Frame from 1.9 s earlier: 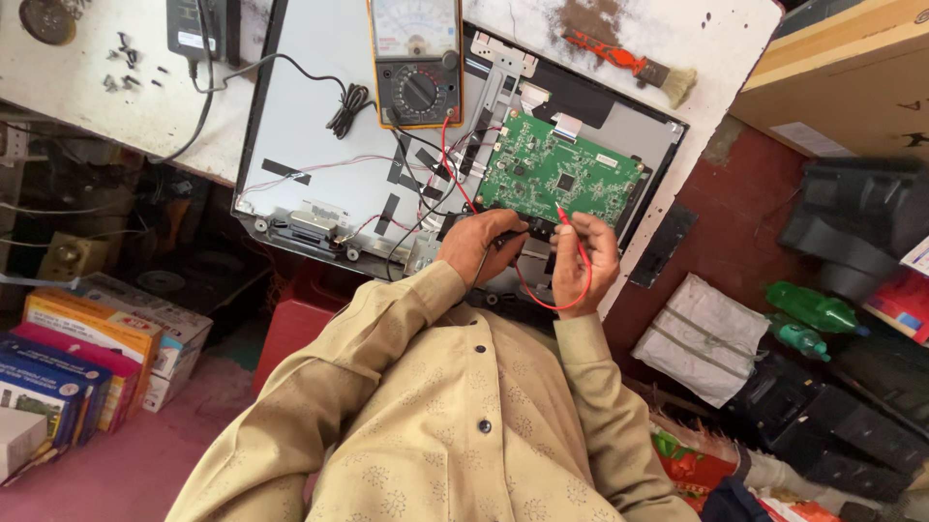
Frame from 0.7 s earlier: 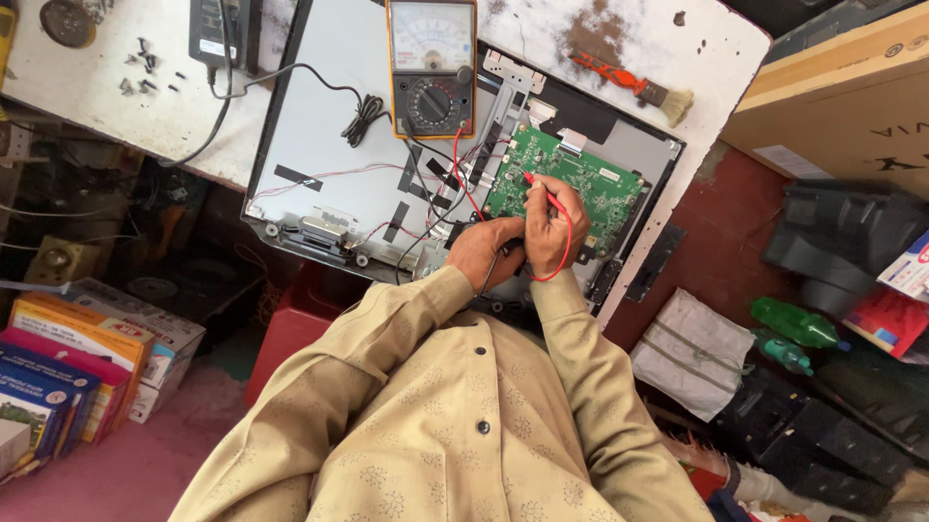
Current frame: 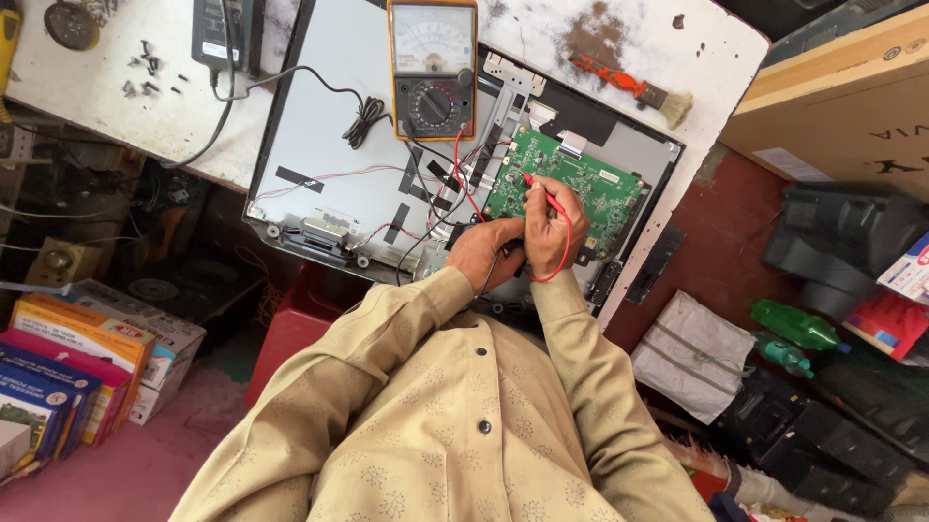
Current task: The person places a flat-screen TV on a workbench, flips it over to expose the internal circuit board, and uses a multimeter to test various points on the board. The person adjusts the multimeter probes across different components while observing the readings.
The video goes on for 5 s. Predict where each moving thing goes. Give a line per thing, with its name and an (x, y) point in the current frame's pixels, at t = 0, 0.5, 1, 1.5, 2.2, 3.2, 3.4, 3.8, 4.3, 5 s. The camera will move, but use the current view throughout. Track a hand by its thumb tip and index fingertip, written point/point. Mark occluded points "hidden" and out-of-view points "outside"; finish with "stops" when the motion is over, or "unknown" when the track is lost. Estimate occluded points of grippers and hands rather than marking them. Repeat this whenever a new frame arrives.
red multimeter probe: (541, 190) (542, 193) (542, 192) (542, 192) (541, 189) (538, 191) (539, 190) (540, 191) (559, 195) (581, 258)
black multimeter probe: (509, 246) (510, 247) (510, 246) (510, 246) (509, 246) (507, 244) (507, 243) (507, 243) (513, 236) (532, 242)
left hand: (519, 251)/(524, 238) (520, 250)/(524, 238) (520, 251)/(523, 238) (520, 251)/(523, 239) (521, 251)/(528, 235) (518, 249)/(520, 237) (518, 249)/(520, 238) (519, 247)/(519, 237) (535, 241)/(537, 233) (537, 251)/(542, 233)
right hand: (538, 185)/(537, 180) (538, 187)/(538, 183) (539, 187)/(539, 183) (539, 186)/(539, 183) (537, 185)/(538, 180) (536, 185)/(536, 181) (537, 185)/(536, 181) (536, 185)/(537, 181) (555, 178)/(556, 177) (579, 246)/(570, 241)

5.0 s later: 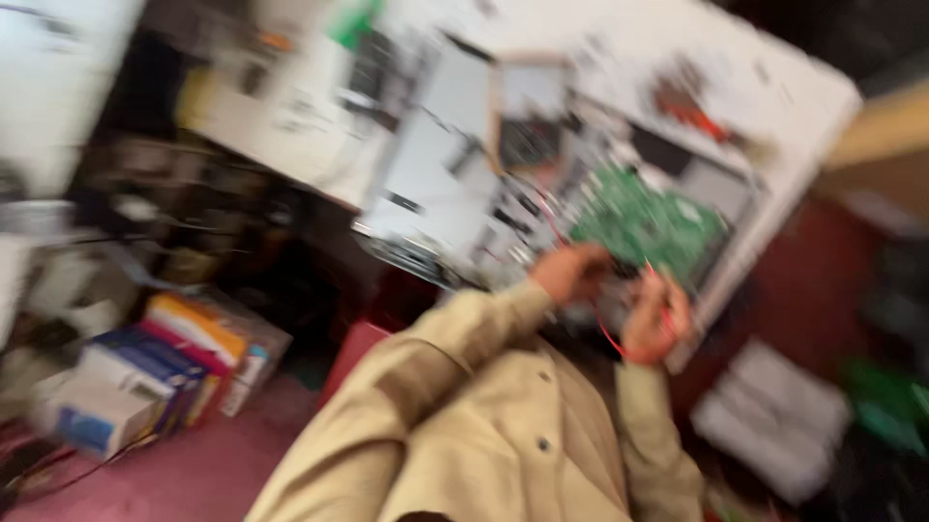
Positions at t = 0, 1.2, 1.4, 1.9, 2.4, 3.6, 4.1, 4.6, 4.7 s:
red multimeter probe: (658, 290) (676, 334) (667, 334) (669, 300) (690, 216) (676, 252) (636, 216) stops
black multimeter probe: (610, 271) (579, 274) stops
left hand: (614, 280)/(620, 263) (600, 279)/(595, 269) stops
right hand: (656, 277)/(646, 274) (672, 322)/(679, 317) (665, 311)/(666, 315) (661, 298)/(669, 290) (657, 216)/(667, 212) (667, 220)/(660, 212) (628, 203)/(640, 212) stops

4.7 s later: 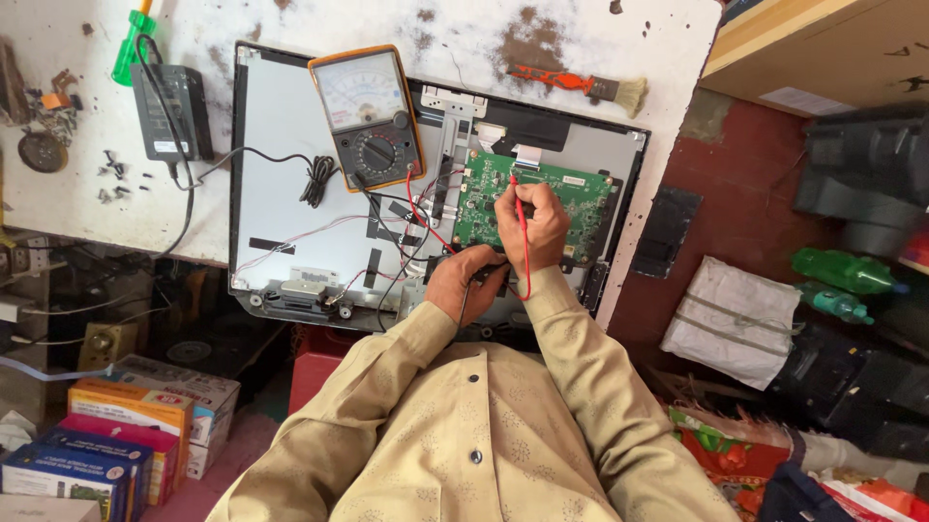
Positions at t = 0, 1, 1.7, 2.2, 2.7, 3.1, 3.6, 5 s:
left hand: (503, 270)/(501, 260) (506, 269)/(505, 259) (506, 271)/(503, 261) (514, 260)/(515, 249) (515, 257)/(516, 243) (507, 268)/(507, 256) stops

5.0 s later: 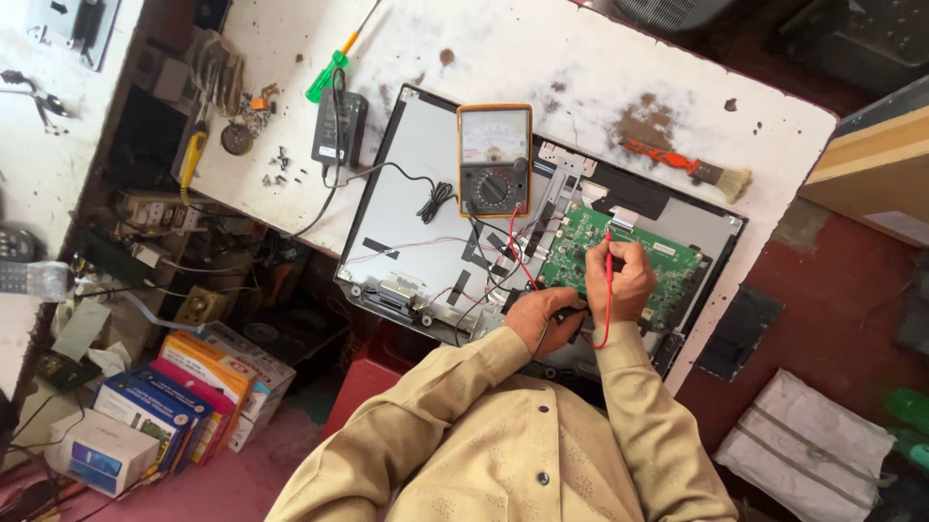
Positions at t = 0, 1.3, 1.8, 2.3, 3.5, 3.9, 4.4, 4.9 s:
red multimeter probe: (608, 254) (608, 253) (609, 253) (636, 267) (594, 281) stops
right hand: (601, 243)/(614, 249) (601, 242)/(613, 250) (601, 242)/(612, 251) (628, 256)/(638, 262) (592, 277)/(588, 272) stops

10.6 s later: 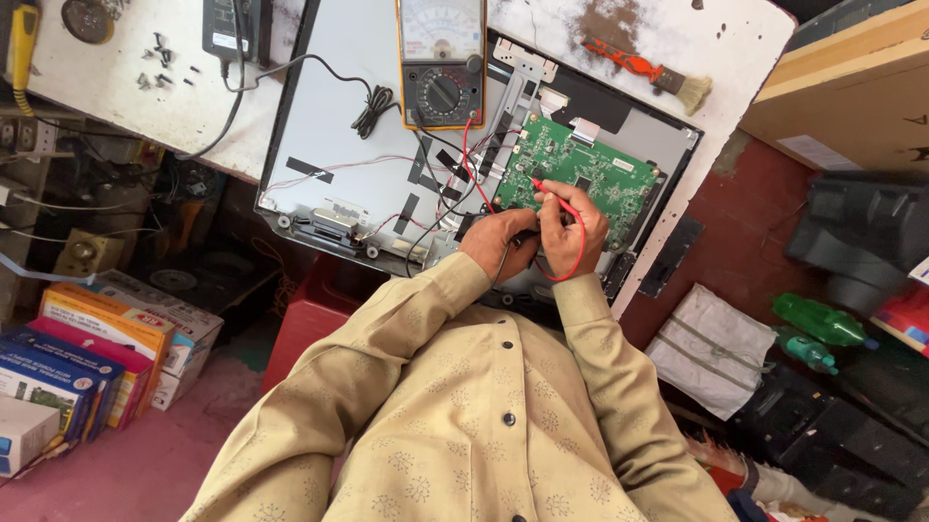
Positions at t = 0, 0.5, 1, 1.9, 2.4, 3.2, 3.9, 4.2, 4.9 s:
red multimeter probe: (550, 194) (550, 191) (550, 191) (544, 172) (539, 161) (536, 159) (539, 160) (554, 170) (588, 242)
right hand: (550, 194)/(547, 185) (548, 191)/(545, 181) (548, 190)/(546, 182) (540, 161)/(546, 172) (527, 159)/(540, 161) (523, 163)/(536, 160) (524, 165)/(538, 160) (555, 167)/(556, 165) (591, 238)/(583, 233)

